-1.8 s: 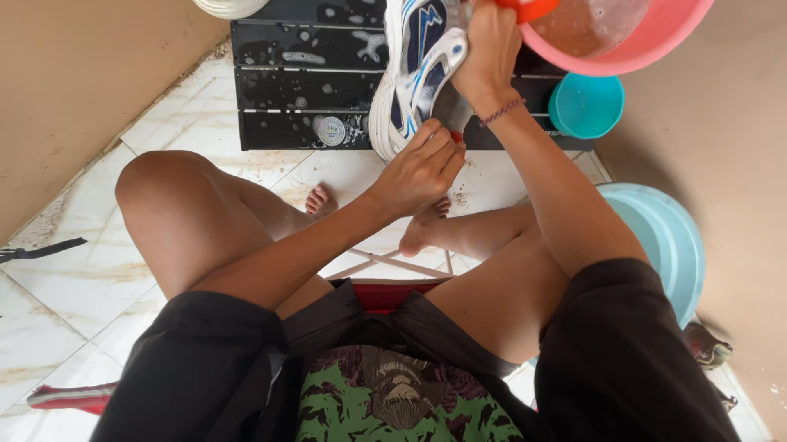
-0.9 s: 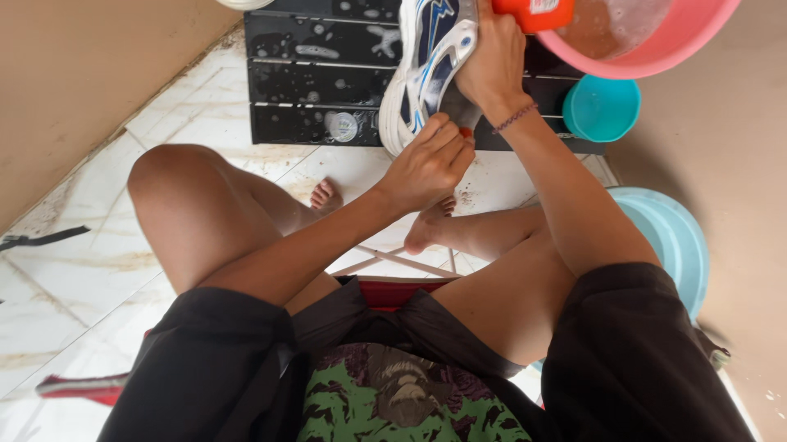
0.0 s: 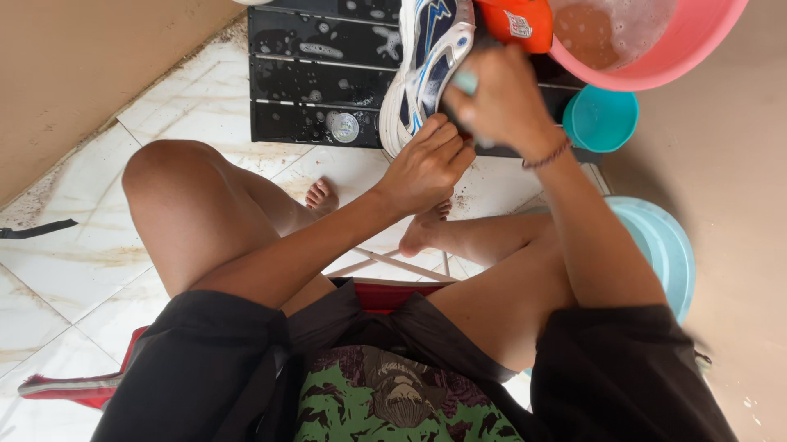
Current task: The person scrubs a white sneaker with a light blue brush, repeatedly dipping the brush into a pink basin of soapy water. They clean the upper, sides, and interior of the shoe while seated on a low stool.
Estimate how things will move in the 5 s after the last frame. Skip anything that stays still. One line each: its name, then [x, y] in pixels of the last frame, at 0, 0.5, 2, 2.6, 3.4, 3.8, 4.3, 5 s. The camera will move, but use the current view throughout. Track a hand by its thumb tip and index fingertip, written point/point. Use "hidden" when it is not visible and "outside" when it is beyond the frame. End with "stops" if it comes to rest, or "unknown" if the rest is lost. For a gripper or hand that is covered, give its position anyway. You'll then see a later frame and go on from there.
white and navy sneaker with orange tongue: [433, 55] [433, 51] [425, 51] [440, 47] [427, 43] [429, 47] [440, 40] [440, 2]
light blue scrub brush: [467, 88] [475, 111] [469, 75] [520, 48] [501, 32] [502, 33] [580, 9] outside
left hand: [466, 141]/[456, 160] [446, 144]/[451, 160] [412, 152]/[414, 134] [436, 64]/[420, 57] [422, 34]/[411, 19] [420, 36]/[414, 19] [445, 40]/[430, 27] outside
right hand: [460, 78]/[479, 85] [451, 95]/[484, 109] [448, 59]/[474, 79] outside/[567, 49] [446, 48]/outside [464, 42]/[497, 35] outside/[580, 6] outside

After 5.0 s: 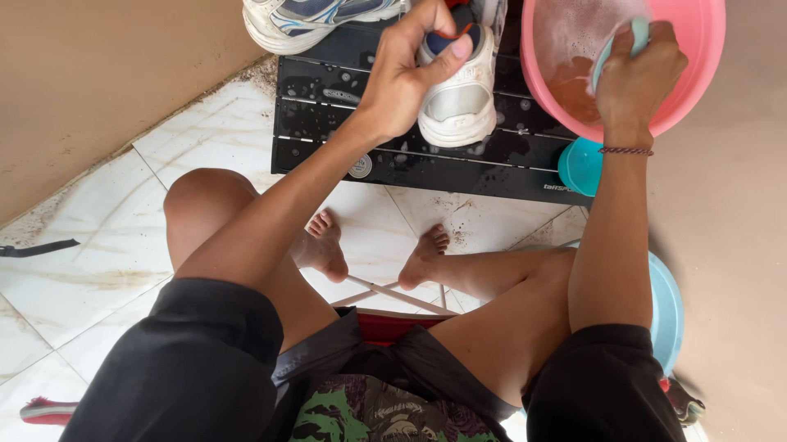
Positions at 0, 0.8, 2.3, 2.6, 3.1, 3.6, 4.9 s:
white and navy sneaker with orange tongue: [460, 61] [479, 65] [479, 71] [475, 79] [482, 86] [475, 81] [465, 78]
light blue scrub brush: [615, 55] [553, 85] [530, 97] [527, 99] [557, 87] [521, 100] [506, 105]
left hand: [467, 37]/[443, 48] [502, 75]/[475, 82] [500, 65]/[470, 74] [501, 71]/[474, 78] [500, 74]/[473, 82] [499, 74]/[474, 81] [482, 64]/[456, 74]
right hand: [638, 19]/[635, 40] [614, 57]/[584, 92] [584, 66]/[560, 93] [584, 66]/[562, 92] [613, 56]/[583, 67] [583, 69]/[555, 100] [551, 63]/[543, 99]

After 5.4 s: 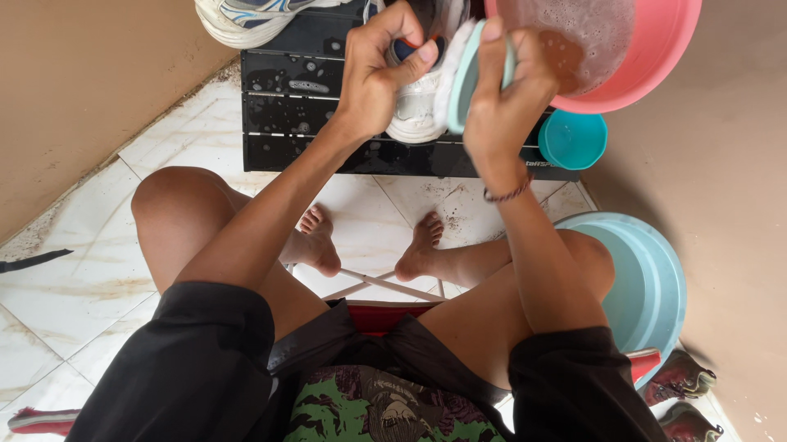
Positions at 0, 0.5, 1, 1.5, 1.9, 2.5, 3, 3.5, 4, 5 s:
light blue scrub brush: [465, 76] [469, 77] [455, 99] [491, 72] [466, 101] [472, 88] [467, 76] [437, 110] [448, 112] [460, 74]
left hand: [439, 42]/[412, 56] [451, 52]/[422, 65] [450, 49]/[421, 64] [452, 81]/[429, 90] [450, 67]/[424, 80] [447, 72]/[422, 85] [438, 64]/[412, 77] [434, 54]/[406, 70] [440, 67]/[415, 80] [436, 52]/[404, 65]
right hand: [494, 28]/[495, 73] [513, 27]/[502, 74] [501, 49]/[485, 88] [532, 25]/[516, 76] [508, 52]/[493, 95] [508, 45]/[494, 76] [511, 32]/[501, 78] [477, 65]/[463, 98] [490, 54]/[482, 112] [496, 26]/[485, 66]

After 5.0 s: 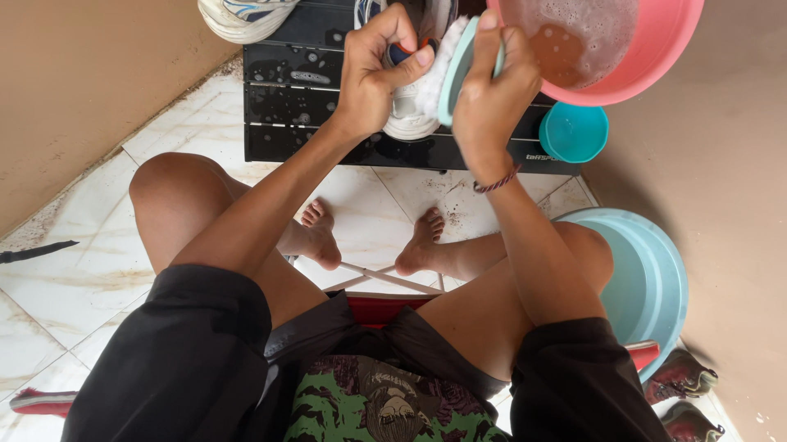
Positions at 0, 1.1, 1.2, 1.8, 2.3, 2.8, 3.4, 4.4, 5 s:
white and navy sneaker with orange tongue: [411, 52] [400, 52] [396, 52] [394, 57] [392, 59] [392, 60] [392, 61] [404, 83] [408, 81]
light blue scrub brush: [457, 70] [472, 45] [465, 40] [459, 43] [458, 41] [456, 46] [457, 45] [455, 79] [442, 115]
left hand: [434, 48]/[403, 60] [414, 27]/[386, 39] [411, 27]/[382, 39] [408, 26]/[383, 38] [406, 29]/[383, 39] [406, 31]/[381, 43] [413, 38]/[380, 52] [439, 140]/[441, 161] [449, 156]/[446, 172]
right hand: [493, 23]/[483, 62] [475, 17]/[479, 42] [441, 40]/[468, 33] [410, 68]/[457, 20] [411, 71]/[453, 19] [405, 73]/[449, 27] [410, 67]/[451, 10] [432, 64]/[460, 65] [424, 103]/[449, 107]

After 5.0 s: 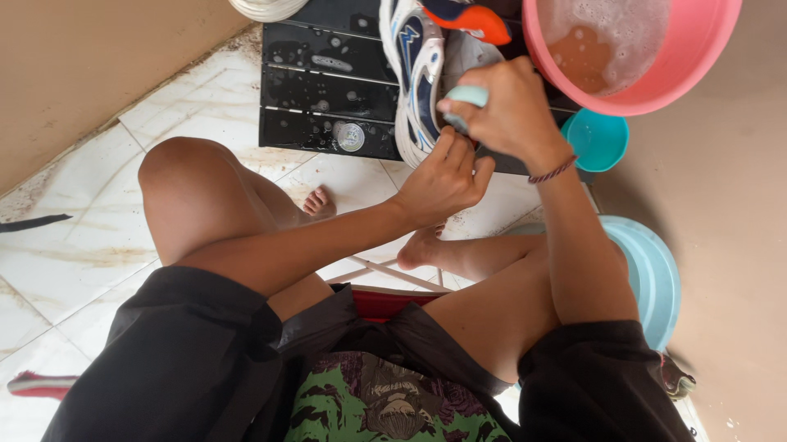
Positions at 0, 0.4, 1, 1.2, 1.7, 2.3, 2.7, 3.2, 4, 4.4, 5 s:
white and navy sneaker with orange tongue: [437, 68] [447, 65] [447, 70] [452, 69] [457, 64] [446, 59] [445, 60] [448, 61] [446, 63] [449, 62] [457, 61]
light blue scrub brush: [465, 106] [476, 93] [485, 115] [489, 107] [490, 108] [470, 107] [471, 110] [468, 108] [475, 107] [478, 106] [485, 105]
left hand: [474, 150]/[468, 165] [490, 152]/[484, 166] [490, 152]/[481, 170] [489, 152]/[481, 168] [488, 146]/[482, 168] [477, 139]/[470, 161] [477, 138]/[471, 160] [480, 139]/[481, 149] [485, 135]/[475, 169] [484, 136]/[476, 169] [485, 145]/[478, 169]
right hand: [447, 92]/[473, 98] [472, 94]/[489, 97] [477, 101]/[494, 84] [494, 90]/[503, 78] [478, 61]/[490, 44] [462, 60]/[476, 28] [462, 42]/[479, 19] [453, 54]/[473, 32] [466, 55]/[475, 31] [466, 42]/[479, 34] [488, 20]/[507, 15]

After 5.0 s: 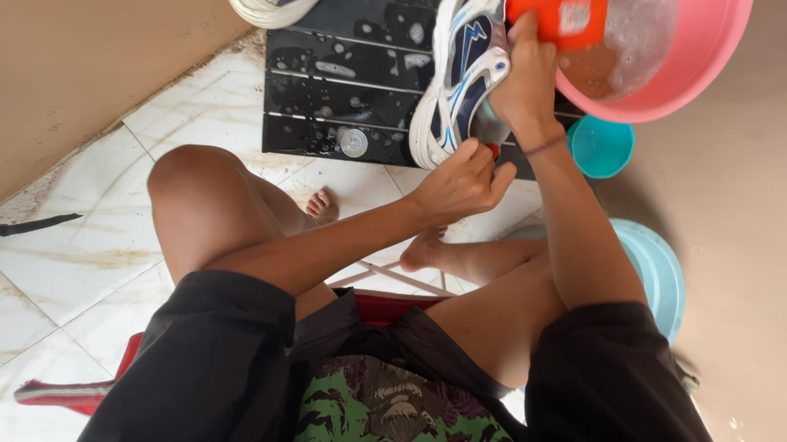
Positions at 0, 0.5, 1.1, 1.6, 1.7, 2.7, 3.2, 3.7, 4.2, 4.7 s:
white and navy sneaker with orange tongue: [465, 74] [458, 71] [459, 75] [463, 73] [464, 73] [460, 70] [452, 71] [442, 65] stops
light blue scrub brush: [492, 115] [537, 61] [609, 57] [602, 42] [612, 37] [616, 20] [529, 107] [482, 104] [497, 78] [483, 107]
left hand: [492, 157]/[485, 181] [490, 142]/[482, 173] [493, 146]/[486, 172] [493, 143]/[485, 172] [491, 144]/[484, 172] [492, 146]/[485, 171] [481, 144]/[478, 167] [436, 155]/[460, 154] [428, 163]/[458, 151] [442, 152]/[460, 118]
right hand: [497, 31]/[516, 26] [544, 11]/[557, 17] [613, 35]/[622, 33] [634, 25]/[629, 39] [652, 30]/[637, 35] outside/[647, 3] [526, 53]/[536, 66] [463, 93]/[499, 92] [480, 66]/[515, 64] [455, 100]/[493, 99]

